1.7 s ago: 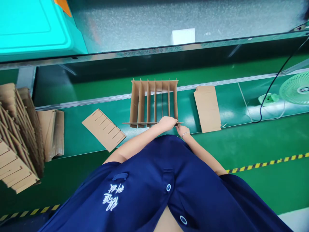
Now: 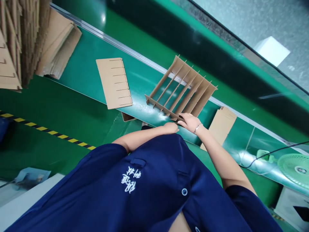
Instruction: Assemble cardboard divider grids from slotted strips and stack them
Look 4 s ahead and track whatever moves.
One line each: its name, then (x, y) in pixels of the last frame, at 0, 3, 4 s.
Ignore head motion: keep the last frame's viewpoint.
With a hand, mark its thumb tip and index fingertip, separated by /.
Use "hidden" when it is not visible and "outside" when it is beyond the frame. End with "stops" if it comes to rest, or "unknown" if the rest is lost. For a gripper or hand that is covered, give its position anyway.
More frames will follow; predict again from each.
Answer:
cardboard divider grid: (182, 92) (184, 99) (184, 99)
left hand: (178, 130)/(176, 131) (117, 100)/(107, 101) (97, 100)/(98, 98)
right hand: (178, 121)/(178, 115) (217, 129)/(222, 124) (199, 122)/(200, 118)

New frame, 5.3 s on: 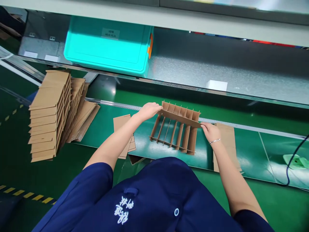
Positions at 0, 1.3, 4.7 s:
cardboard divider grid: (176, 129) (176, 129) (160, 138)
left hand: (158, 110)/(161, 111) (160, 113)/(162, 114) (147, 138)/(148, 135)
right hand: (202, 125)/(200, 123) (200, 126)/(198, 125) (178, 145)/(172, 143)

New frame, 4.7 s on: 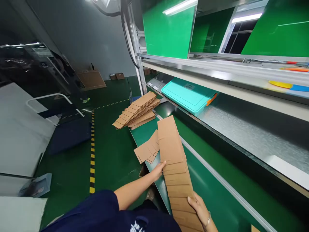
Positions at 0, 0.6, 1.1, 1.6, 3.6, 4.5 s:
cardboard divider grid: (176, 171) (121, 117) (127, 99) (137, 100) (159, 121) (159, 121)
many-slotted cardboard strip: (146, 150) (146, 150) (146, 150) (150, 147) (189, 182) (163, 161)
left hand: (166, 161)/(168, 160) (125, 114)/(125, 116) (133, 98)/(132, 99) (138, 100)/(135, 98) (190, 199)/(192, 188) (160, 158)/(163, 156)
right hand: (189, 197)/(183, 189) (157, 160)/(158, 157) (154, 177)/(156, 178) (150, 158)/(155, 159) (186, 213)/(185, 206) outside

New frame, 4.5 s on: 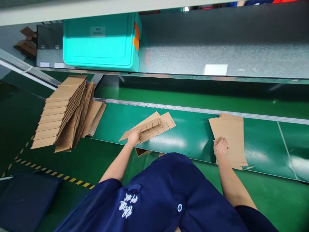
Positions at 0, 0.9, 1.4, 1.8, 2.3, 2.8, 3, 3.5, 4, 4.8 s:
many-slotted cardboard strip: (145, 132) (178, 133) (174, 131) (175, 131) (176, 129) (176, 129) (176, 129) (176, 127) (177, 127) (178, 122)
three-slot cardboard panel: (229, 140) (240, 141) (218, 150) (212, 148) (204, 146) (205, 147) (205, 147) (205, 147) (201, 146) (201, 142)
three-slot cardboard panel: hidden (239, 144) (239, 144) (239, 144) (239, 144) (236, 144) (240, 144) (243, 150) (224, 149) (224, 149)
left hand: (140, 132)/(142, 129) (174, 134)/(178, 133) (173, 131)/(177, 130) (175, 132)/(178, 131) (174, 131)/(178, 129) (179, 130)/(180, 126) (182, 130)/(182, 127) (181, 127)/(181, 126) (142, 129)/(142, 126) (152, 131)/(151, 124)
right hand: (216, 140)/(222, 137) (241, 146)/(241, 144) (220, 147)/(224, 137) (211, 145)/(213, 134) (202, 144)/(204, 134) (220, 149)/(223, 143) (244, 153)/(246, 148) (258, 162)/(256, 155) (203, 152)/(206, 146) (204, 147)/(206, 142)

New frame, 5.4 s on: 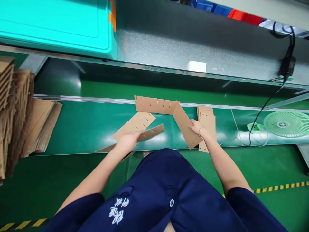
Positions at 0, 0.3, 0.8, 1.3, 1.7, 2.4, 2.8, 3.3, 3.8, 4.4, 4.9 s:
many-slotted cardboard strip: (155, 106) (159, 100) (163, 95) (167, 97) (166, 101) (164, 104) (166, 106) (165, 107) (167, 104) (166, 97) (167, 95)
many-slotted cardboard strip: (133, 138) (155, 135) (160, 134) (160, 135) (160, 136) (168, 129) (170, 126) (169, 129) (168, 121) (169, 107) (170, 107)
many-slotted cardboard strip: (135, 126) (135, 126) (135, 126) (135, 126) (135, 126) (135, 126) (136, 126) (126, 135) (82, 150) (163, 136) (165, 135)
three-slot cardboard panel: (186, 125) (190, 122) (193, 120) (197, 125) (189, 131) (188, 125) (188, 125) (188, 126) (190, 118) (191, 117) (192, 116)
left hand: (135, 139)/(143, 132) (162, 133)/(165, 132) (167, 132)/(169, 130) (167, 132)/(168, 132) (169, 134)/(170, 132) (178, 128)/(180, 123) (136, 130)/(127, 123) (120, 145)/(123, 140) (80, 144)/(89, 136) (159, 134)/(164, 131) (160, 134)/(164, 131)
right hand: (190, 126)/(189, 122) (193, 121)/(192, 117) (195, 118)/(193, 115) (198, 123)/(197, 120) (193, 133)/(192, 130) (191, 133)/(191, 130) (192, 134)/(196, 128) (194, 144)/(195, 140) (196, 129)/(196, 124) (194, 121)/(194, 120) (194, 121)/(194, 120)

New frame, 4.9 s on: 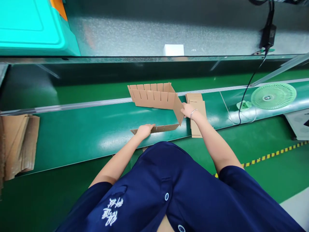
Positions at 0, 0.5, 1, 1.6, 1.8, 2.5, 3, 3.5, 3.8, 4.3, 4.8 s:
many-slotted cardboard strip: (150, 87) (149, 88) (150, 86) (149, 88) (150, 91) (152, 88) (152, 88) (150, 93) (147, 96) (144, 102) (143, 104)
many-slotted cardboard strip: (154, 99) (154, 100) (154, 99) (153, 101) (154, 104) (156, 101) (156, 101) (154, 116) (156, 118) stops
many-slotted cardboard strip: (155, 129) (156, 128) (157, 128) (157, 129) (157, 129) (159, 129) (158, 130) (158, 132) (164, 129) stops
three-slot cardboard panel: (177, 105) (176, 105) (178, 105) (176, 107) (177, 110) (178, 110) (178, 111) (175, 114) (174, 112) (174, 108) (174, 108)
left hand: (150, 129)/(155, 125) (150, 129)/(155, 125) (151, 129)/(155, 125) (151, 129)/(155, 126) (152, 130)/(156, 126) (155, 130)/(157, 129) (154, 130)/(156, 129) (156, 133)/(158, 126) (151, 108)/(150, 99) (137, 104)/(135, 99) (125, 113)/(124, 108)
right hand: (181, 109)/(181, 109) (181, 109)/(181, 108) (183, 108)/(183, 107) (182, 114)/(182, 111) (183, 121)/(182, 116) (184, 119)/(184, 114) (182, 121)/(182, 115) (179, 129)/(180, 121) (179, 128)/(179, 120) (197, 131)/(208, 129) unknown

